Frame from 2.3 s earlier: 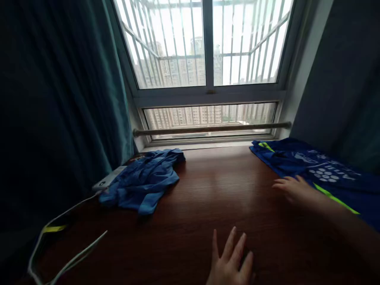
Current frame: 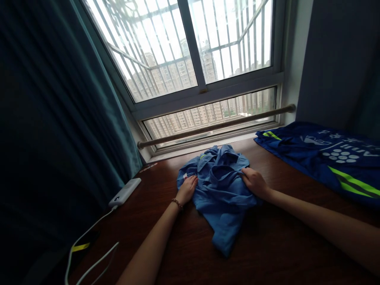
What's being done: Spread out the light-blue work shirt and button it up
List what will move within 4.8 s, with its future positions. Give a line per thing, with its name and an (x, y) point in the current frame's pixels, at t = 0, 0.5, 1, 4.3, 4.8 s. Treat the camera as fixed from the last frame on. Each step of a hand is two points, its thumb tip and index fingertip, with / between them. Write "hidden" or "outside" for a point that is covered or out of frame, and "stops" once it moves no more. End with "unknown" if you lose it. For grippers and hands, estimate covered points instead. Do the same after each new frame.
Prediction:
light-blue work shirt: (220, 188) (228, 193) (222, 196) (249, 219) (238, 223)
left hand: (197, 179)/(199, 176) (189, 182)/(191, 179) (212, 178)/(214, 180) (211, 233)/(212, 223) (177, 267)/(179, 258)
right hand: (241, 173)/(241, 177) (263, 148)/(251, 155) (248, 256)/(240, 236) (260, 148)/(263, 142) (222, 215)/(219, 192)

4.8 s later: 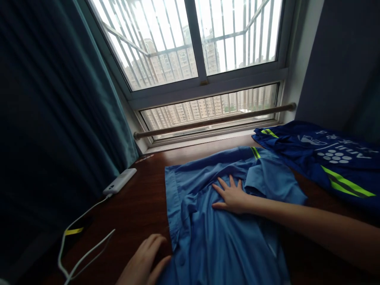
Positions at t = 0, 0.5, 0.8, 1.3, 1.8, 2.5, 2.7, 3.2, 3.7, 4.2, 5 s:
light-blue work shirt: (229, 215) (223, 204) (219, 202) (221, 199) (231, 214) (231, 208) (228, 205) (218, 206) (221, 209) (226, 207) (234, 212)
left hand: (167, 254)/(170, 246) (186, 233)/(189, 211) (192, 231)/(194, 210) (169, 204)/(167, 193) (156, 188)/(158, 185) (199, 166)/(197, 161) (198, 164)/(196, 159) (196, 165)/(196, 161) (217, 163)/(218, 164) (240, 179)/(236, 171) (236, 179)/(235, 165)
right hand: (214, 207)/(213, 185) (205, 165)/(206, 157) (186, 174)/(190, 168) (279, 144)/(266, 142) (341, 193)/(326, 185) (287, 183)/(283, 156) (298, 167)/(290, 161) (284, 281)/(279, 281) (246, 181)/(251, 163) (252, 135)/(248, 129) (298, 185)/(289, 183)

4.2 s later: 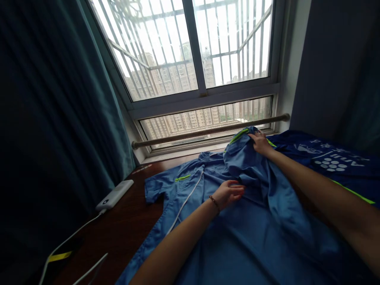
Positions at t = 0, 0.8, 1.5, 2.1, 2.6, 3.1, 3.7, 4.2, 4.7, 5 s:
light-blue work shirt: (232, 220) (240, 226) (238, 225) (227, 227) (230, 232) (228, 209) (228, 211) (231, 209) stops
left hand: (245, 190)/(240, 181) (241, 190)/(239, 175) (209, 190)/(201, 178) (186, 194)/(180, 193) (196, 203)/(204, 194) (221, 168)/(220, 168) (215, 177)/(213, 173) (217, 175)/(217, 171) stops
right hand: (252, 145)/(248, 139) (302, 195)/(293, 192) unknown

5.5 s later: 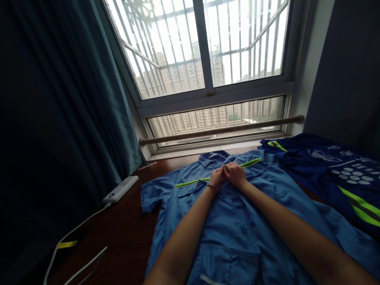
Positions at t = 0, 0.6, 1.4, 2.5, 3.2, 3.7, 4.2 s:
left hand: (225, 166)/(226, 171) (223, 168)/(224, 168) (223, 171)/(223, 170) (216, 166)/(215, 169) (219, 169)/(218, 169) (213, 162)/(219, 162) (220, 174)/(221, 173)
right hand: (226, 168)/(226, 169) (225, 166)/(224, 167) (227, 169)/(228, 172) (220, 177)/(218, 174) (220, 176)/(219, 174) (218, 175)/(220, 176) (229, 164)/(230, 164)

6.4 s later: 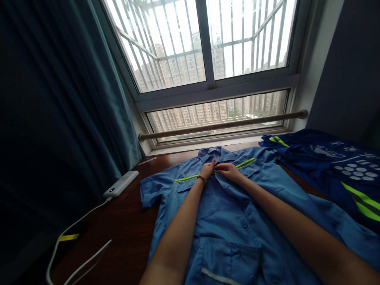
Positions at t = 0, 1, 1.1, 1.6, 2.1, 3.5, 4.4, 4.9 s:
light-blue work shirt: (235, 212) (235, 212) (235, 212) (235, 212) (234, 212) (235, 212) (230, 206) (230, 208)
left hand: (217, 162)/(216, 170) (213, 161)/(211, 170) (213, 161)/(211, 169) (218, 164)/(216, 162) (218, 164)/(217, 161) (218, 171)/(217, 171) (216, 167)/(217, 165) (217, 166)/(216, 165)

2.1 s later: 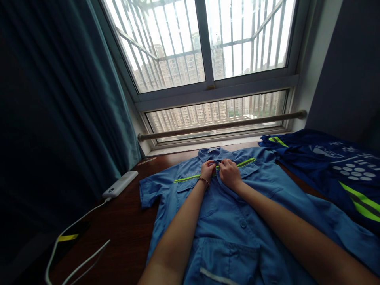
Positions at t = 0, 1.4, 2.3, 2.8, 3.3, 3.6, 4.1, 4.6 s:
left hand: (217, 164)/(216, 161) (218, 171)/(216, 171) (215, 168)/(216, 166) (216, 166)/(215, 165) (217, 166)/(216, 166) (216, 165)/(214, 167) (213, 163)/(211, 164) (215, 168)/(214, 166)

